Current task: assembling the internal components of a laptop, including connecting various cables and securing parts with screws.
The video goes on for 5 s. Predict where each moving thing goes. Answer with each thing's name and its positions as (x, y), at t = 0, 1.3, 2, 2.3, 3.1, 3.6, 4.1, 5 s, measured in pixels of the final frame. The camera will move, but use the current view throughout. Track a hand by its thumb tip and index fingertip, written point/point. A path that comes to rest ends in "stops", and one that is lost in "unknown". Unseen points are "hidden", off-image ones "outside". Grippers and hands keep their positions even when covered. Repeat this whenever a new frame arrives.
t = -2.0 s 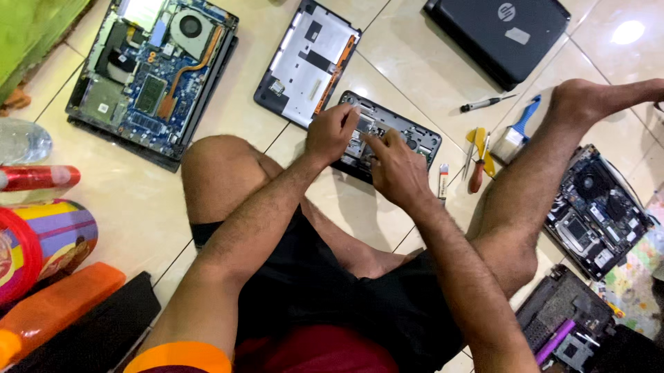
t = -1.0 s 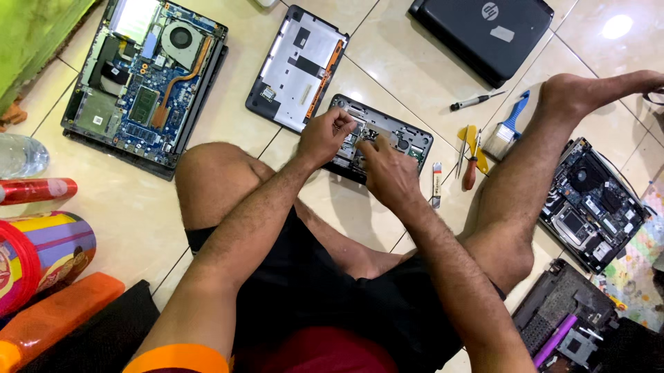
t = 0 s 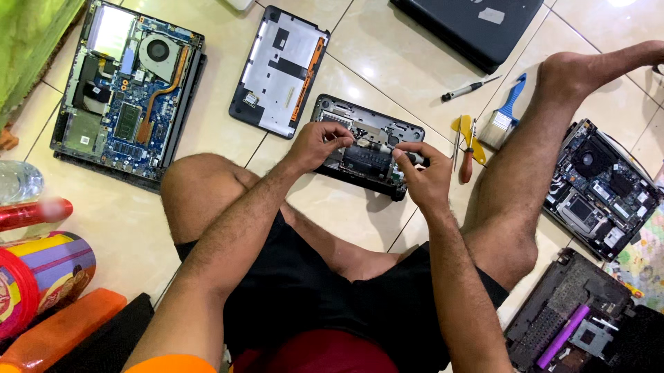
black and silver precision screwdriver with thick handle: (407, 155) (381, 132) (355, 134) hidden hidden hidden (360, 121) hidden
left hand: (351, 139)/(351, 140) (348, 163)/(357, 147) (350, 162)/(359, 148) (351, 163)/(359, 149) (276, 104)/(278, 101) (281, 105)/(278, 105) (287, 92)/(287, 101) (322, 109)/(319, 118)
right hand: (395, 149)/(398, 145) (374, 133)/(375, 130) (366, 133)/(365, 135) (360, 129)/(358, 122) (364, 131)/(356, 118) (362, 129)/(355, 115) (365, 128)/(358, 118) (361, 130)/(360, 120)

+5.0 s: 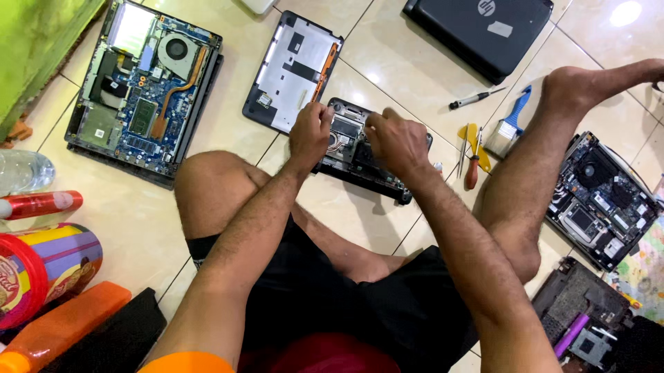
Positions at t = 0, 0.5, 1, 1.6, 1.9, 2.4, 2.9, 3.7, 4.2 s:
left hand: (332, 111)/(329, 120) (321, 104)/(322, 119) (317, 143)/(318, 145) (325, 153)/(323, 151) (321, 155)/(319, 152) (322, 155)/(320, 153) (375, 153)/(372, 156) (385, 160)/(386, 158) (382, 156)/(386, 149)
right hand: (370, 133)/(369, 123) (366, 132)/(365, 124) (368, 135)/(366, 127) (371, 137)/(359, 120) (375, 142)/(365, 127) (375, 146)/(359, 130) (423, 169)/(426, 164) (436, 176)/(438, 172) (437, 174)/(441, 170)

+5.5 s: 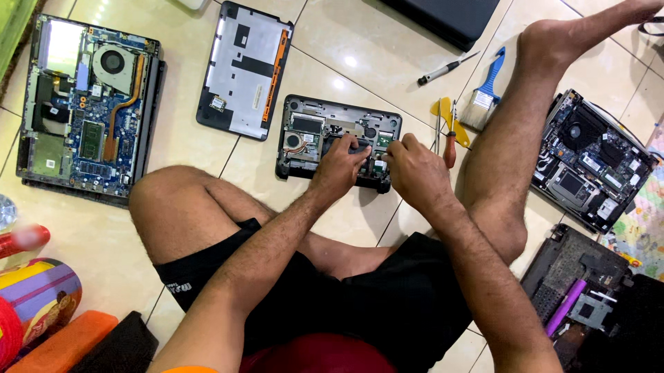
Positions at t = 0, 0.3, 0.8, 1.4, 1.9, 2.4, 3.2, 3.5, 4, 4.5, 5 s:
black and silver precision screwdriver with thick handle: (385, 153) (383, 150) hidden hidden hidden hidden hidden hidden hidden (407, 167) (401, 165)
small wireless card with white label: (218, 103) (218, 103) (221, 100) (225, 98) (214, 95) (265, 116) (345, 149) (345, 149) (346, 150) (342, 150) (341, 149)
left hand: (365, 160)/(371, 151) (362, 158)/(368, 150) (234, 100)/(232, 95) (229, 105)/(219, 94) (223, 102)/(211, 91) (264, 94)/(268, 92) (346, 155)/(347, 145) (349, 156)/(348, 145) (349, 157)/(347, 145) (346, 155)/(344, 144) (344, 154)/(342, 143)
right hand: (390, 159)/(393, 160) (388, 158)/(389, 152) (384, 156)/(381, 148) (656, 8)/outside (407, 115)/(415, 111) (389, 153)/(387, 146) (389, 155)/(389, 154) (390, 158)/(390, 155) (385, 155)/(390, 152) (399, 169)/(400, 163) (394, 167)/(395, 164)

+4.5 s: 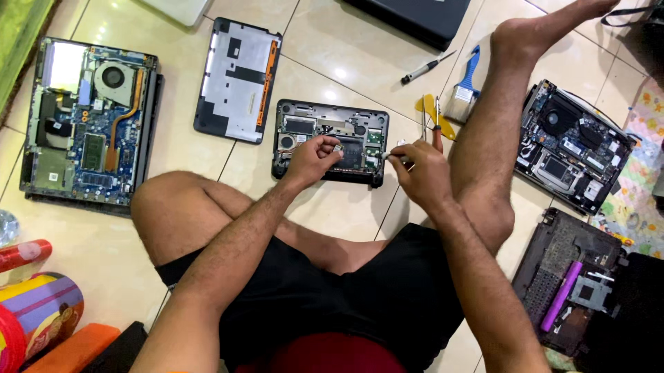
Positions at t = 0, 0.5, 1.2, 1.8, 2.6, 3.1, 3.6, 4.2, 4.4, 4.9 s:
left hand: (341, 154)/(338, 144) (338, 153)/(336, 143) (342, 154)/(339, 143) (342, 155)/(339, 145) (344, 161)/(343, 147) (346, 171)/(355, 153) stops
right hand: (391, 160)/(391, 154) (386, 159)/(387, 156) (383, 160)/(380, 158) (385, 155)/(384, 149) (382, 151)/(381, 144) (381, 146)/(382, 143) (385, 147)/(382, 146) (379, 142)/(376, 138) (376, 142)/(375, 137) (376, 141)/(370, 130)

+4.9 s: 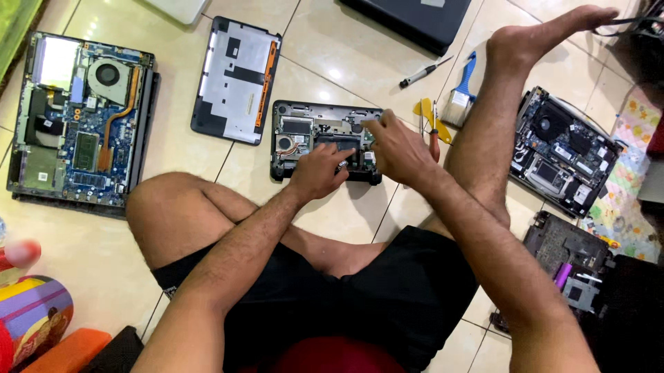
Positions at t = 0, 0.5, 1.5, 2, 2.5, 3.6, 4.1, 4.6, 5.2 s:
small wireless card with white label: hidden hidden (329, 148) (328, 149) (329, 145) (351, 130) (369, 135) (376, 137) (375, 137)
left hand: (345, 171)/(354, 154) (333, 163)/(335, 138) (336, 155)/(336, 142) (334, 155)/(335, 144) (325, 146)/(332, 138) (346, 130)/(343, 128) (366, 135)/(362, 129) (365, 145)/(364, 136) (366, 147)/(368, 143)
right hand: (374, 145)/(368, 133) (373, 146)/(368, 137) (373, 147)/(368, 142) (379, 148)/(378, 146) (379, 150)/(378, 146) (372, 145)/(373, 130) (372, 147)/(376, 134) (377, 141)/(381, 149) (375, 140)/(377, 147)

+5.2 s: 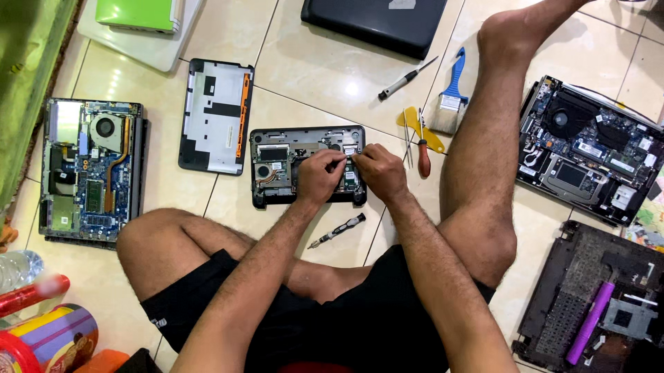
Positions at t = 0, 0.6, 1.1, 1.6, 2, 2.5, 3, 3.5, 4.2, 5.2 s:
black and silver precision screwdriver with thick handle: (338, 230) (338, 230) (338, 230) (338, 230) (338, 230) (333, 234) (328, 212) (358, 180) (369, 177) (357, 162)
left hand: (346, 164)/(346, 159) (346, 164)/(346, 160) (349, 158)/(345, 146) (349, 159)/(348, 146) (347, 153)/(345, 146) (328, 152)/(331, 141) (215, 161)/(215, 158) (224, 156)/(222, 160) (326, 170)/(328, 168) (327, 164)/(340, 151)
right hand: (354, 156)/(357, 162) (357, 158)/(356, 161) (356, 159)/(357, 154) (355, 156)/(358, 152) (357, 156)/(361, 149) (351, 235)/(345, 223) (346, 215)/(341, 207) (360, 181)/(358, 171) (371, 172)/(376, 168) (362, 160)/(368, 159)

